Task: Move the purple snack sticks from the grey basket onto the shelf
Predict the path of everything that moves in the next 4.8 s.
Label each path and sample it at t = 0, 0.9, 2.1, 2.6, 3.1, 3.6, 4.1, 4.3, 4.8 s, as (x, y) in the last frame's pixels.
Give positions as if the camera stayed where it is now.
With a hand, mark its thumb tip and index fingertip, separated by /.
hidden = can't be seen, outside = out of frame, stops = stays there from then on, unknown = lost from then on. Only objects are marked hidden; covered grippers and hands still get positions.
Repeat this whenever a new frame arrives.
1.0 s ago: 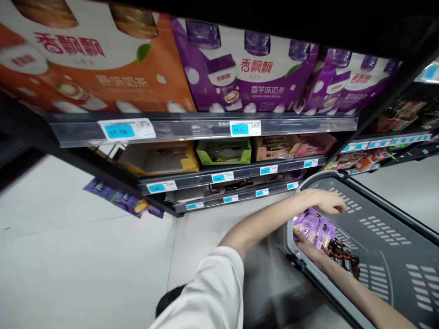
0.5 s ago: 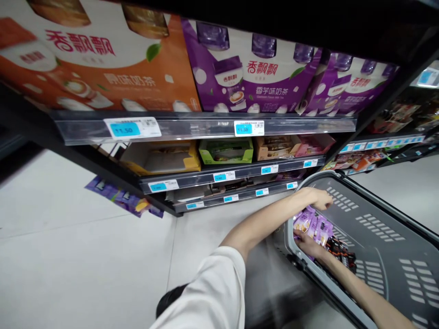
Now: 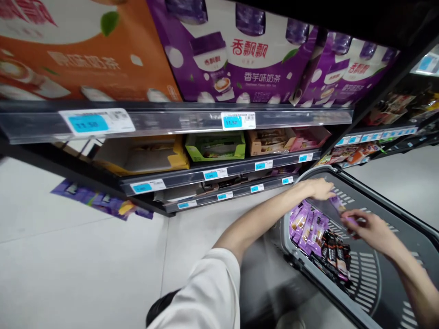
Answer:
purple snack stick: hidden (352, 199) (359, 204) (355, 203) (351, 206) (351, 207) (349, 209) (349, 208) (350, 205)
left hand: (335, 197)/(328, 196) (352, 214)/(352, 205) (346, 219)/(347, 207) (343, 220)/(346, 208) (339, 222)/(341, 210) (341, 222)/(342, 210) (347, 217)/(345, 208) (346, 214)/(346, 208) (348, 212)/(346, 203)

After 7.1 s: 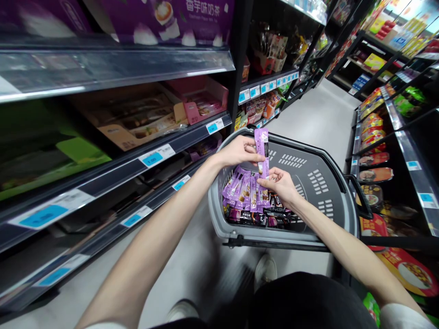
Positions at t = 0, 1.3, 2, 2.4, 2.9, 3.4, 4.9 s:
purple snack stick: (262, 154) (286, 166) (283, 163) (282, 163) (284, 164) (197, 71) hidden
left hand: (268, 161)/(263, 157) (264, 168)/(266, 162) (266, 158)/(267, 159) (265, 169)/(267, 162) (265, 168)/(265, 165) (182, 81)/(193, 105) unknown
right hand: (256, 183)/(266, 178) (267, 166)/(268, 164) (268, 166)/(270, 164) (271, 166)/(276, 159) (269, 166)/(272, 162) (265, 172)/(267, 168) (263, 176)/(263, 179)

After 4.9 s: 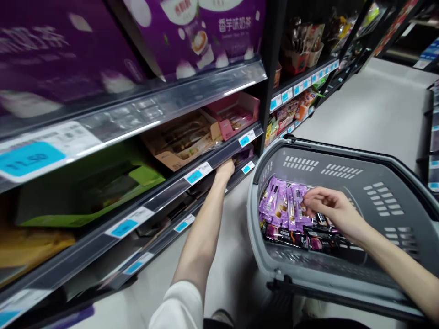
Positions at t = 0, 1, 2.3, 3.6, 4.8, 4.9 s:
purple snack stick: hidden hidden (308, 162) (313, 170) (314, 175) (314, 175)
right hand: (306, 201)/(304, 202) (292, 235)/(279, 220) (301, 202)/(316, 195) (307, 194)/(304, 187) (305, 196)/(304, 193) (305, 195)/(305, 194)

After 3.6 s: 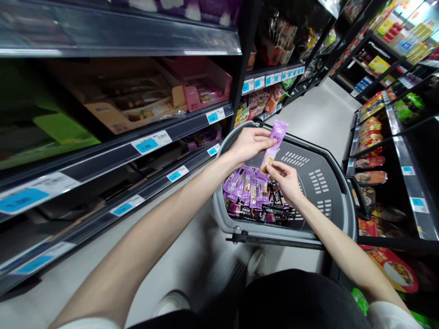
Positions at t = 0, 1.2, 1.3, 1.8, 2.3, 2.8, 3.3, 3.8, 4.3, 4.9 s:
left hand: (280, 141)/(275, 139) (281, 162)/(279, 156) (281, 162)/(280, 156) (275, 164)/(274, 156) (277, 160)/(274, 153) (273, 152)/(275, 151) (274, 153)/(274, 153) (273, 153)/(274, 154) (275, 155)/(275, 151) (276, 160)/(272, 153)
right hand: (266, 167)/(265, 163) (265, 168)/(265, 168) (265, 168)/(266, 169) (268, 167)/(269, 171) (261, 173)/(262, 173) stops

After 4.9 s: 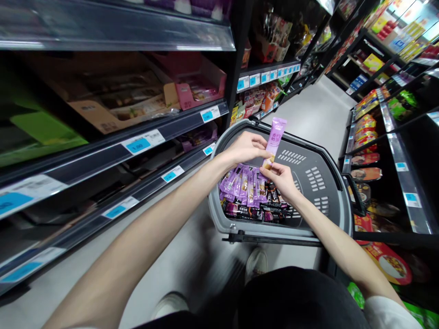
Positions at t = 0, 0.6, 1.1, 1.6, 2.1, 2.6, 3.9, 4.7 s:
purple snack stick: (273, 144) (271, 150) (274, 149) (271, 149) (273, 151) (272, 152) (290, 149) (291, 157)
left hand: (272, 158)/(269, 151) (269, 157)/(268, 150) (276, 159)/(273, 152) (277, 159)/(273, 152) (275, 160)/(275, 152) (274, 152)/(268, 153) (272, 149)/(273, 148) (269, 153)/(270, 155)
right hand: (259, 170)/(260, 169) (276, 156)/(264, 158) (276, 158)/(269, 159) (274, 158)/(267, 159) (275, 160)/(273, 158) (268, 165)/(272, 158) (286, 153)/(289, 153) (278, 158)/(282, 157)

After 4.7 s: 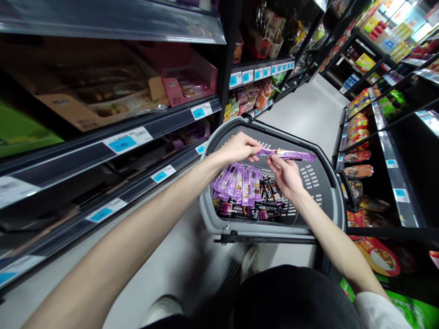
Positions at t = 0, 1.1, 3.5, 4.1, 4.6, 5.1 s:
purple snack stick: hidden hidden hidden hidden (238, 179) (250, 136)
left hand: (263, 151)/(264, 153) (271, 164)/(270, 158) (198, 146)/(202, 148) (236, 165)/(239, 166) (232, 166)/(237, 165) (254, 139)/(247, 132)
right hand: (272, 155)/(276, 155) (281, 149)/(274, 153) (265, 163)/(263, 164) unknown

